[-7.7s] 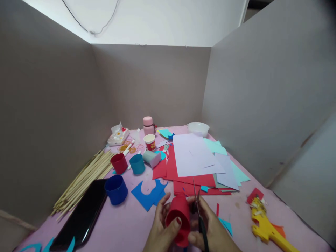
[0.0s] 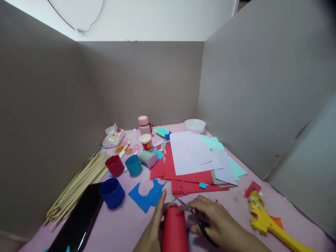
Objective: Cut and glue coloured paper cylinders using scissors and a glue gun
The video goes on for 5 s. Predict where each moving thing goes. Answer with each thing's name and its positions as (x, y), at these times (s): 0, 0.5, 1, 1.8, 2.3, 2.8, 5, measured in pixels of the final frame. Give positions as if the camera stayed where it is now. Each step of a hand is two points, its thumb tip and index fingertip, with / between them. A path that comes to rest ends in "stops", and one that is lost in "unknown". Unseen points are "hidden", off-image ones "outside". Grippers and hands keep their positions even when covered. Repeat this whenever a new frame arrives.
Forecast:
tall red paper cylinder: hidden (171, 233) (175, 227) (175, 227) (173, 217) (172, 209) (166, 215)
black-handled scissors: (193, 213) (194, 199) (195, 197) (200, 194) (195, 196) (200, 203) (195, 204)
right hand: (194, 229)/(188, 216) (192, 212)/(186, 194) (201, 198)/(192, 186) (204, 197)/(197, 183) (194, 203)/(190, 187) (192, 213)/(186, 197) (192, 217)/(185, 204)

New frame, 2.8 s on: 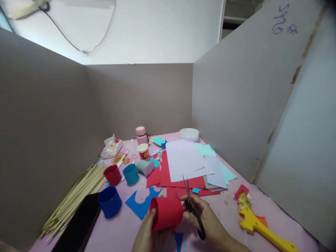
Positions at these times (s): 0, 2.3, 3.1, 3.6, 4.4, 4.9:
tall red paper cylinder: (166, 213) (160, 218) (156, 216) (156, 216) (153, 216) (152, 214)
black-handled scissors: (191, 205) (188, 208) (182, 213) (182, 212) (183, 209) (185, 212)
left hand: (156, 204)/(163, 199) (157, 220)/(154, 195) (148, 215)/(154, 198) (149, 216)/(152, 197) (146, 211)/(150, 194) (153, 219)/(154, 207)
right hand: (183, 213)/(180, 201) (185, 220)/(179, 209) (180, 227)/(175, 210) (182, 227)/(176, 211) (183, 216)/(174, 213) (178, 221)/(175, 205)

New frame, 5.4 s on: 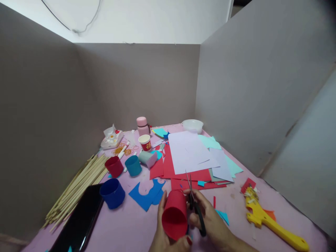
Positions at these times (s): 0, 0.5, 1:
tall red paper cylinder: (175, 214) (186, 225) (185, 220)
right hand: (187, 217)/(183, 196) (190, 205)/(182, 198) (198, 225)/(184, 196)

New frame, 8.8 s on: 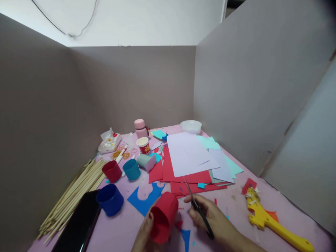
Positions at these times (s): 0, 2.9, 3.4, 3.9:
tall red paper cylinder: (164, 217) (132, 186) stops
black-handled scissors: (195, 204) hidden hidden (201, 193)
short red paper cylinder: (112, 172) (109, 176) (116, 161) (184, 212)
left hand: (149, 210)/(161, 204) (113, 169)/(113, 164) (104, 167)/(109, 168) (179, 236)/(188, 225)

